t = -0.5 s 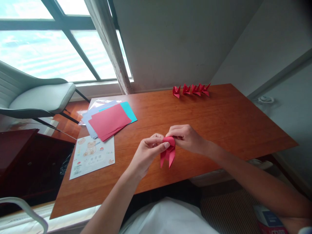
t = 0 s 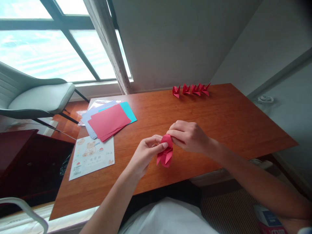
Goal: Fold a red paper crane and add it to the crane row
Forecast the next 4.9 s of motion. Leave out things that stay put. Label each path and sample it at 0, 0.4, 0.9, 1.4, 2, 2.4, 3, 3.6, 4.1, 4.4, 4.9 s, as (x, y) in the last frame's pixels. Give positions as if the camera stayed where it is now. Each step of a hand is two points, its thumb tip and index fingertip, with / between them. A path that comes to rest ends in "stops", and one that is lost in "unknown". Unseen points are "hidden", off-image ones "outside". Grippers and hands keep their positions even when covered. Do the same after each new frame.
red paper crane: (166, 151) (168, 149) (161, 146) (160, 143) (167, 130) (162, 132) (163, 130) (168, 133) (165, 141) (163, 142) (164, 149)
left hand: (169, 145)/(168, 147) (172, 144)/(171, 147) (162, 135)/(163, 142) (161, 131)/(162, 137) (162, 136)/(158, 127) (160, 136)/(158, 131) (159, 137)/(158, 130) (164, 140)/(165, 137) (163, 139)/(162, 137) (161, 140)/(162, 139) (164, 142)/(165, 143)
right hand: (171, 137)/(171, 140) (166, 139)/(172, 146) (171, 135)/(168, 136) (166, 146)/(163, 138) (175, 125)/(175, 127) (169, 127)/(169, 130) (166, 130)/(166, 129) (166, 129)/(169, 131) (160, 135)/(162, 136) (166, 132)/(163, 129) (162, 140)/(160, 141)

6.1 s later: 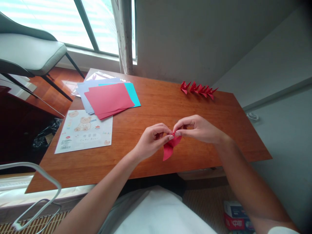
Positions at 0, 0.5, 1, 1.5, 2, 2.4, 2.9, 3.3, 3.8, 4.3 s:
red paper crane: (171, 143) (171, 143) (170, 144) (170, 142) (169, 143) (168, 143) (168, 141) (167, 141) (169, 138) (170, 135)
left hand: (176, 137)/(174, 139) (174, 136)/(174, 139) (176, 137)/(172, 139) (175, 135)/(173, 138) (175, 135)/(173, 137) (174, 135)/(172, 137) (173, 131)/(171, 135) (171, 131)/(168, 135) (171, 130)/(171, 134) (169, 128)/(171, 130)
right hand: (176, 133)/(173, 136) (176, 136)/(173, 135) (175, 136)/(174, 136) (175, 133)/(173, 135) (175, 133)/(173, 135) (174, 133)/(173, 135) (172, 130)/(171, 132) (172, 131)/(169, 133) (172, 128)/(170, 130) (170, 126)/(167, 128)

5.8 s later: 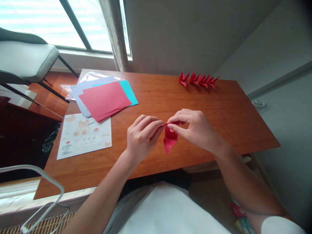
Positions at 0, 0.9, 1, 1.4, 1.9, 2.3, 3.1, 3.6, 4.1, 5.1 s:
red paper crane: (171, 136) (170, 137) (170, 137) (171, 137) (172, 137) (173, 137) (173, 140) (174, 138) (175, 140) (182, 139)
left hand: (163, 127)/(165, 127) (164, 127)/(163, 127) (164, 126)/(163, 127) (164, 126)/(164, 128) (165, 127)/(165, 127) (167, 127)/(166, 128) (168, 129)/(166, 132) (165, 128)/(164, 131) (168, 129)/(167, 135) (169, 131)/(175, 132)
right hand: (169, 126)/(168, 127) (169, 126)/(168, 129) (169, 126)/(168, 128) (169, 126)/(169, 129) (171, 125)/(170, 128) (171, 126)/(169, 129) (171, 127)/(171, 131) (172, 126)/(172, 130) (171, 127)/(173, 132) (177, 127)/(179, 131)

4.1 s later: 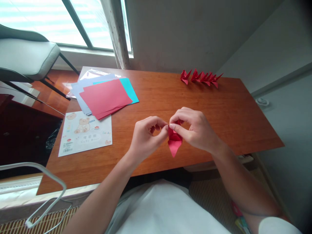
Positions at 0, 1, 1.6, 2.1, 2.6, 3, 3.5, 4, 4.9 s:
red paper crane: (175, 139) (184, 138) (181, 141) (178, 136) (180, 135) (179, 133) (186, 130) (190, 120) (183, 120)
left hand: (168, 127)/(168, 133) (169, 130)/(176, 130) (176, 127)/(173, 132) (172, 123)/(168, 128) (171, 122)/(170, 126) (172, 119)/(170, 125) (177, 117)/(177, 123) (178, 114)/(176, 117) (177, 118)/(177, 121)
right hand: (172, 126)/(173, 131) (178, 125)/(180, 129) (178, 127)/(179, 133) (179, 122)/(176, 115) (177, 122)/(179, 127) (175, 121)/(177, 126) (181, 121)/(183, 124) (186, 114)/(185, 116) (189, 116)/(187, 113)

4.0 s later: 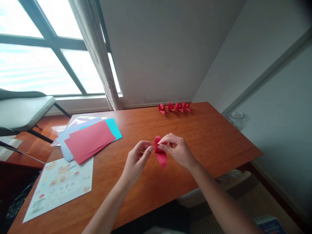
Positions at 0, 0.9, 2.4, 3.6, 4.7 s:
red paper crane: (160, 151) (157, 151) (196, 105) (193, 105) (190, 104)
left hand: (153, 147)/(153, 149) (154, 150)/(157, 152) (158, 162)/(163, 161) stops
right hand: (158, 146)/(158, 147) (164, 146)/(162, 143) (199, 102)/(199, 103) (196, 103)/(195, 103) (211, 136)/(211, 145)

